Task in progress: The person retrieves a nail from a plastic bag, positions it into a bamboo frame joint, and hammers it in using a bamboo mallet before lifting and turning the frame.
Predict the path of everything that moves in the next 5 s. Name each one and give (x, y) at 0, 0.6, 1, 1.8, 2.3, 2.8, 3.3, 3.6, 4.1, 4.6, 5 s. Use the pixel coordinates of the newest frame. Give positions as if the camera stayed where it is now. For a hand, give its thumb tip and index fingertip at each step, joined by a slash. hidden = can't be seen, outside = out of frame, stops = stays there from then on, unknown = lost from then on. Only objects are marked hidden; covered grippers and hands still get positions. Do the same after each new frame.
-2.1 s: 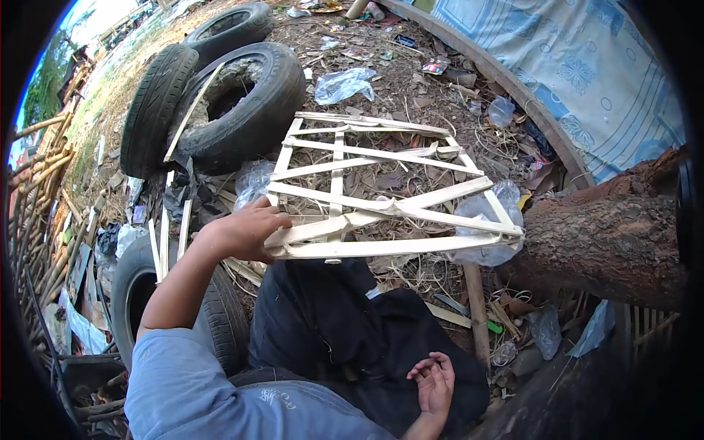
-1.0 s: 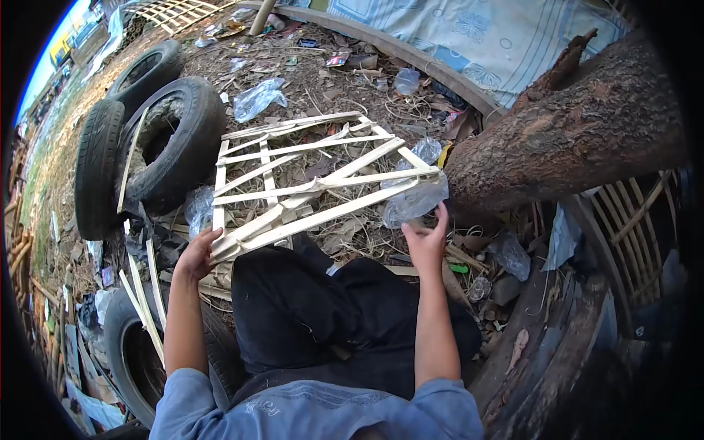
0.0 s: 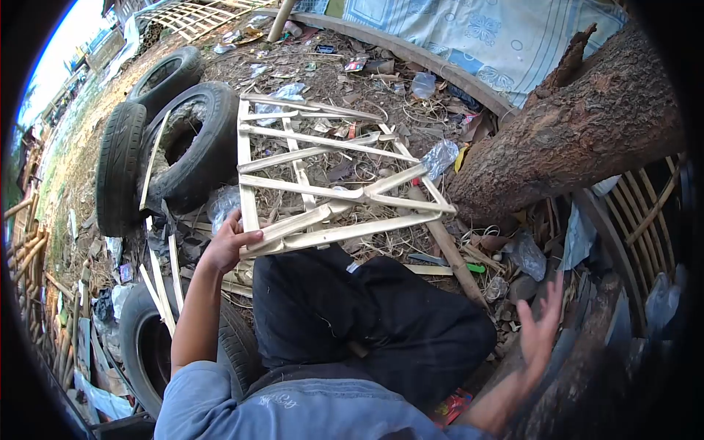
bamboo lattice frame: (328, 174) (316, 127) (310, 111) (306, 107) (321, 124) (356, 131) (333, 136) (337, 138) (332, 143) (336, 123) (337, 134)
left hand: (260, 232)/(256, 207) (227, 159)/(236, 136) (225, 128)/(234, 108) (210, 94)/(226, 73) (193, 131)/(207, 114) (254, 127)/(257, 113) (304, 204)/(308, 216) (299, 195)/(314, 195) (313, 198)/(310, 194) (301, 179)/(301, 170) (307, 190)/(308, 187)
right hand: (529, 306)/(564, 277) (400, 224)/(408, 229) (362, 203)/(363, 210) (360, 204)/(361, 208) (404, 223)/(405, 213) (413, 187)/(415, 180) (345, 165)/(349, 162) (353, 176)/(355, 176) (352, 183)/(355, 177) (339, 174)/(341, 177) (362, 221)/(369, 217)

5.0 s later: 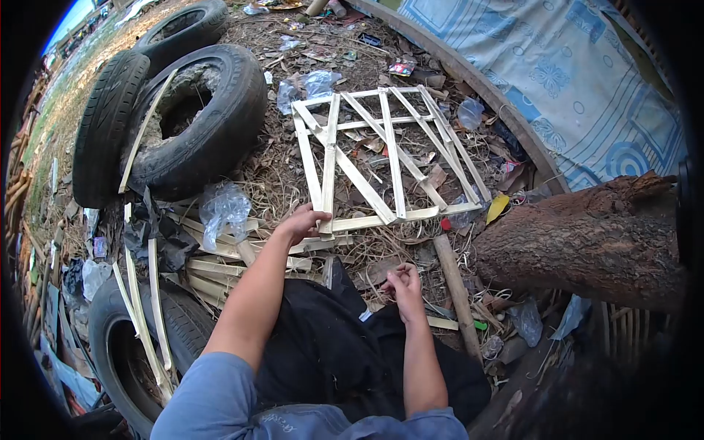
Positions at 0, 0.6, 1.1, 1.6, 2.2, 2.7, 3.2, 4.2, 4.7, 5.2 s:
bamboo lattice frame: (380, 156) (391, 152) (391, 150) (391, 154) (390, 157) (390, 159) (385, 151) (393, 176) stops
left hand: (330, 216)/(329, 210) (315, 198)/(315, 197) (312, 209)/(311, 206) (312, 207)/(311, 204) (310, 207)/(311, 203) (313, 208)/(313, 204) (318, 207)/(304, 200) (346, 300)/(346, 278) stops
right hand: (390, 271)/(397, 267) (456, 292)/(463, 279) (475, 187)/(484, 181) (454, 185)/(462, 188) (445, 199)/(446, 203) (439, 202)/(440, 207) (441, 294)/(448, 273) (456, 371)/(463, 358) (457, 367)/(464, 354) unknown

